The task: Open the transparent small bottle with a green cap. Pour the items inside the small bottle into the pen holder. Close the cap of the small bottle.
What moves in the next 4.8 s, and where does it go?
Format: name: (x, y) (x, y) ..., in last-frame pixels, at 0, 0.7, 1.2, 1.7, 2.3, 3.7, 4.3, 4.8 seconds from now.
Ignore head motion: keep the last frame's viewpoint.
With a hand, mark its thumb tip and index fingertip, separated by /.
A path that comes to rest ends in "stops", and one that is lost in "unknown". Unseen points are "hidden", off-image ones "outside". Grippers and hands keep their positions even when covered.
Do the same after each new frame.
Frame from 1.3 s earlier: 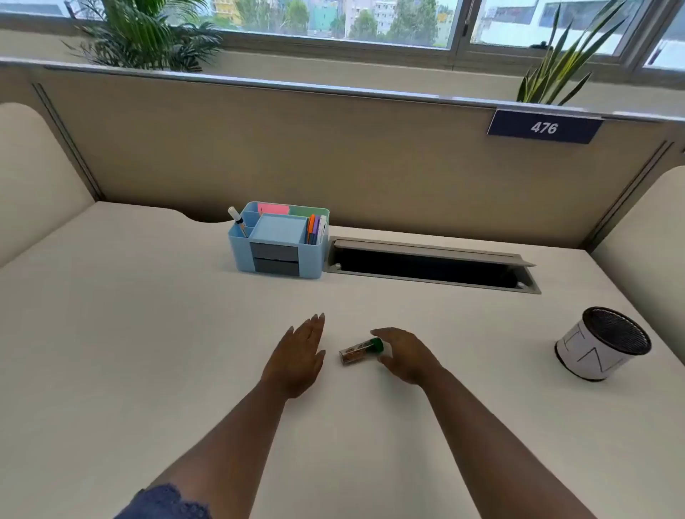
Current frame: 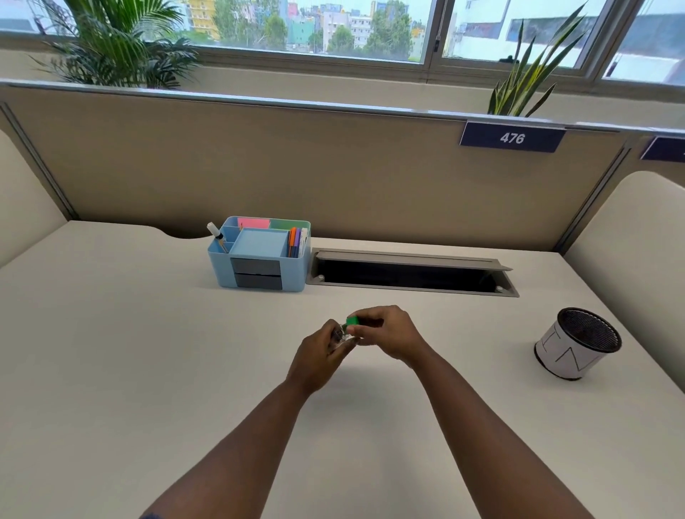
small transparent bottle: (341, 334) (329, 333) (385, 333) (451, 332) (611, 325) (527, 288) (373, 293) (339, 306)
green bottle cap: (352, 321) (370, 374) (373, 377) (373, 377) (373, 377) (373, 377) (373, 377) (372, 356)
left hand: (353, 338)/(342, 342) (339, 338)/(334, 326) (393, 333)/(387, 318) (452, 331)/(444, 317) (436, 390)/(419, 341) (452, 326)/(435, 304) (377, 294)/(367, 283) (347, 303)/(339, 294)
right hand: (348, 330)/(347, 320) (366, 386)/(366, 369) (395, 347)/(388, 335) (462, 347)/(453, 338) (618, 333)/(627, 332) (542, 300)/(545, 300) (393, 312)/(387, 315) (364, 359)/(365, 346)

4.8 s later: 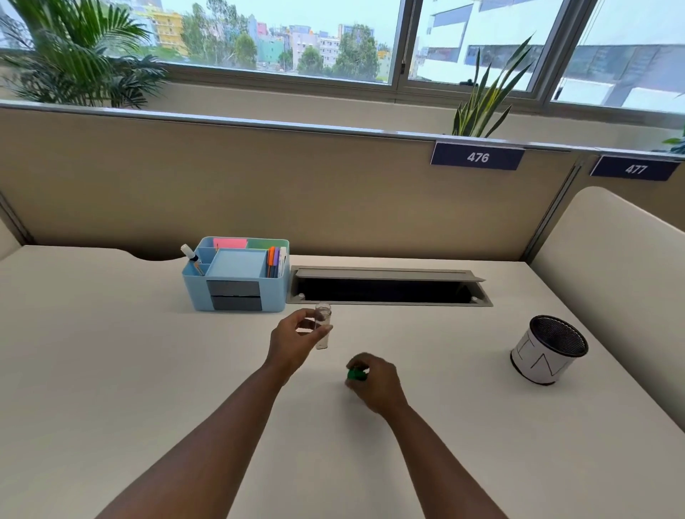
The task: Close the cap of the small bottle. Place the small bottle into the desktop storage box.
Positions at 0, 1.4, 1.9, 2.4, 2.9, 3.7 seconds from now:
small transparent bottle: (322, 326) (333, 338) (340, 331) (333, 348) (297, 329) (220, 264)
green bottle cap: (356, 375) (344, 319) (354, 329) (350, 342) (315, 311) (235, 255)
left hand: (330, 322)/(321, 314) (341, 337)/(342, 327) (348, 337)/(348, 322) (347, 348)/(343, 341) (227, 367)/(197, 344) (201, 379)/(174, 356)
right hand: (349, 378)/(350, 365) (348, 325)/(341, 308) (347, 319)/(354, 321) (344, 330)/(348, 338) (308, 315)/(314, 306) (232, 260)/(238, 248)

